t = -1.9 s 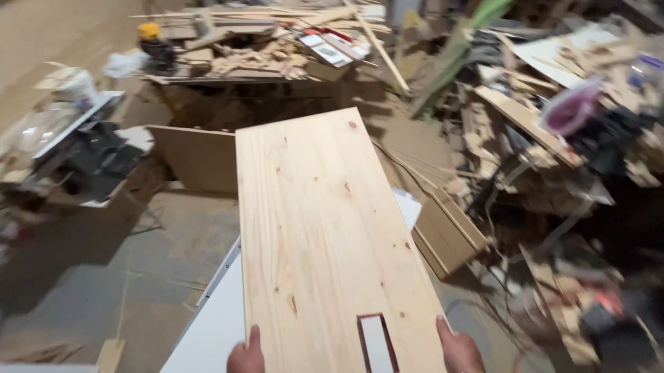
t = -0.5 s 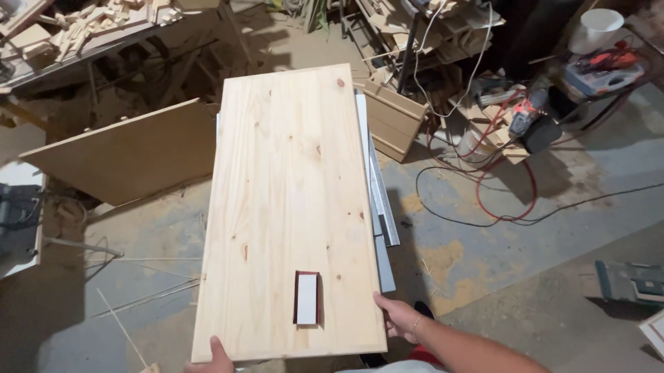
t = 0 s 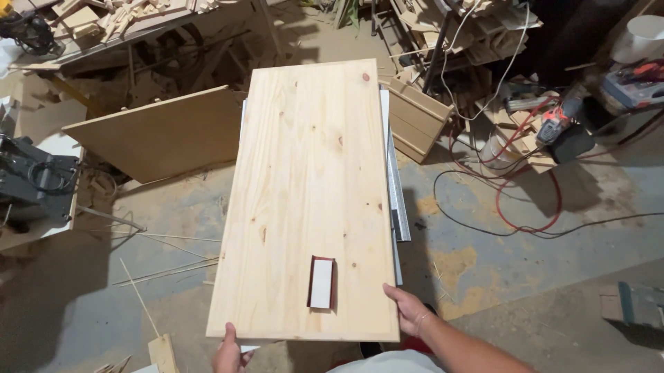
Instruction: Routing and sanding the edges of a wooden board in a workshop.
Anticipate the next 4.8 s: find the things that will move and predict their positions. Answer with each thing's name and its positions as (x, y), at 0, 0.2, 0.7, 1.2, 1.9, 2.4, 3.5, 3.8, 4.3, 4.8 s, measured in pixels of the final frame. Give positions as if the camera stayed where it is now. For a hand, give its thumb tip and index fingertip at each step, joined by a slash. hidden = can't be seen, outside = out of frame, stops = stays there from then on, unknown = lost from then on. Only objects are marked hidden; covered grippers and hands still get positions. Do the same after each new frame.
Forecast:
pine wood board: (309, 189) (319, 196) (295, 192) (301, 195) (330, 177) (331, 185) (359, 155) stops
sanding block with sandpaper: (322, 283) (322, 283) (322, 283) (322, 283) (322, 283) (385, 246) (489, 225) (458, 120) (493, 238) (496, 205)
white panel: (388, 166) (388, 166) (388, 166) (385, 191) (404, 108) stops
left hand: (230, 322)/(237, 333) (247, 332)/(260, 348) (179, 310)/(192, 329) (197, 315)/(209, 329) (264, 321)/(249, 339) (265, 323)/(263, 340) (391, 209)/(364, 189) stops
right hand: (384, 288)/(372, 293) (404, 283)/(391, 295) (378, 293)/(366, 314) (383, 288)/(376, 299) (387, 248)/(396, 236) (366, 272)/(373, 238) (458, 274)/(459, 255) (413, 174)/(416, 163) (463, 290)/(465, 272) (461, 258)/(462, 242)

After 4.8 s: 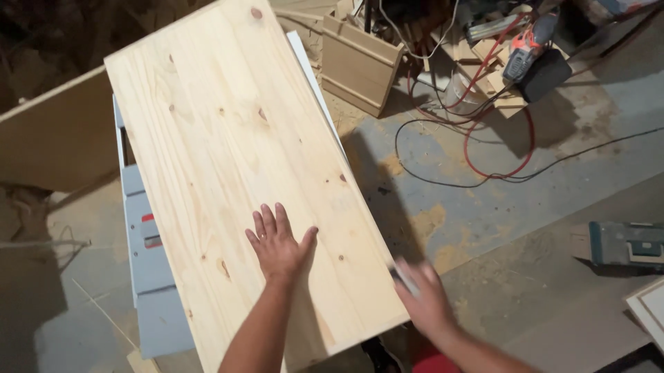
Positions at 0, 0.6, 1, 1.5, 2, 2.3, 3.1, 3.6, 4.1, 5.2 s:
sanding block with sandpaper: (406, 279) (407, 286) (403, 275) (403, 281) (402, 289) (375, 234) (405, 290) (382, 242) (378, 234) (336, 151)
left hand: (314, 228)/(277, 205) (314, 227)/(277, 204) (317, 230)/(279, 207) (318, 231)/(280, 207) (335, 247)/(315, 205) stops
right hand: (399, 284)/(401, 259) (402, 290)/(402, 266) (397, 279)/(400, 262) (396, 285)/(401, 269) (396, 298)/(399, 280) (373, 241)/(376, 227) (401, 299)/(404, 284) (379, 252)/(384, 237) (372, 241)/(377, 226) (330, 153)/(335, 141)

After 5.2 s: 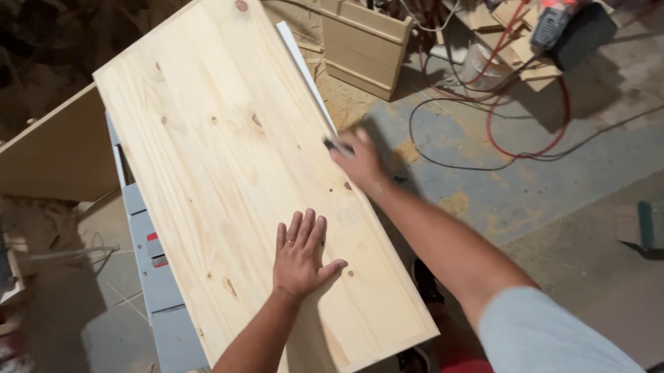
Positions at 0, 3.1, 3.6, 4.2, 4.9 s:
sanding block with sandpaper: (340, 148) (361, 190) (384, 236) (390, 228) (314, 151)
right hand: (332, 154)/(337, 141) (346, 196)/(342, 183) (363, 242)/(351, 222) (373, 232)/(364, 212) (306, 156)/(312, 141)

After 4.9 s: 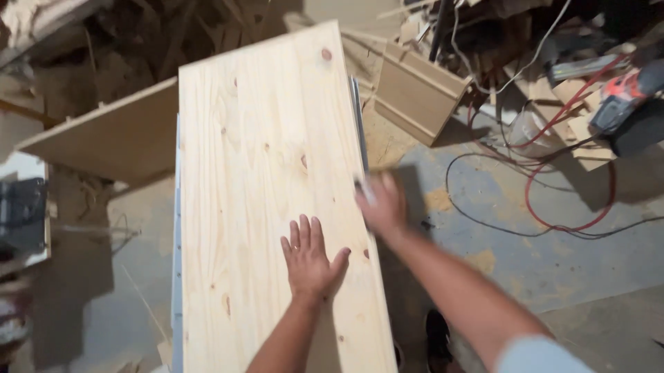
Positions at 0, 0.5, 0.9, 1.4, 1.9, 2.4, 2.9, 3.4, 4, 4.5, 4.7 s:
sanding block with sandpaper: (366, 192) (389, 313) (372, 217) (365, 127) (362, 213) (367, 221) (336, 25) (338, 39) (336, 27) (338, 18) (348, 78)
left hand: (350, 251)/(315, 219) (347, 246)/(315, 215) (345, 248)/(313, 217) (349, 248)/(316, 216) (348, 244)/(314, 214) (332, 180)/(310, 163) (340, 131)/(309, 115) stops
right hand: (357, 195)/(366, 182) (378, 314)/(387, 298) (363, 217)/(368, 205) (359, 139)/(366, 132) (358, 215)/(365, 207) (358, 214)/(364, 206) (327, 22)/(337, 21) (326, 37)/(342, 44) (331, 25)/(339, 26) (332, 23)/(341, 22) (338, 67)/(346, 61)

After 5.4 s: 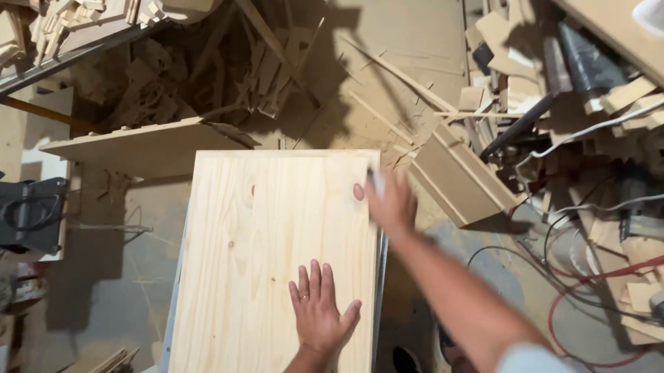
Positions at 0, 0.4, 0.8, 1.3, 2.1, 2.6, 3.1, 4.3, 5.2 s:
sanding block with sandpaper: (376, 184) (375, 176) (375, 161) (377, 218) (378, 169) (379, 193) (374, 185) (359, 231) outside
left hand: (359, 301)/(327, 264) (361, 303)/(328, 265) (361, 303)/(328, 265) (361, 303)/(327, 265) (362, 302)/(328, 265) (362, 302)/(328, 265) (353, 298)/(328, 265) (324, 367)/(298, 347) outside
right hand: (368, 184)/(380, 175) (367, 176)/(377, 166) (366, 170)/(375, 163) (367, 203)/(381, 197) (371, 171)/(381, 164) (372, 189)/(382, 181) (367, 187)/(375, 176) (360, 243)/(359, 224) outside

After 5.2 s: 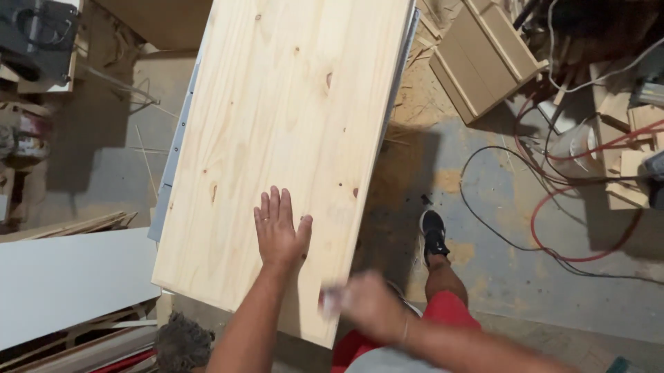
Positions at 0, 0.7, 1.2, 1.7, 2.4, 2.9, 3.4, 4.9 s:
sanding block with sandpaper: (334, 299) (344, 314) (355, 239) (372, 193) (450, 151) (419, 238) (345, 313) (367, 187)
left hand: (307, 218)/(284, 191) (314, 220)/(286, 191) (313, 222)/(285, 193) (316, 225)/(286, 195) (349, 267)/(362, 249) (340, 287)/(346, 284) (320, 201)/(312, 161) (323, 206)/(313, 161)
right hand: (328, 304)/(324, 300) (336, 314)/(344, 294) (350, 248)/(349, 237) (358, 223)/(353, 209) (439, 165)/(449, 142) (410, 233)/(424, 222) (337, 314)/(351, 295) (355, 192)/(371, 178)

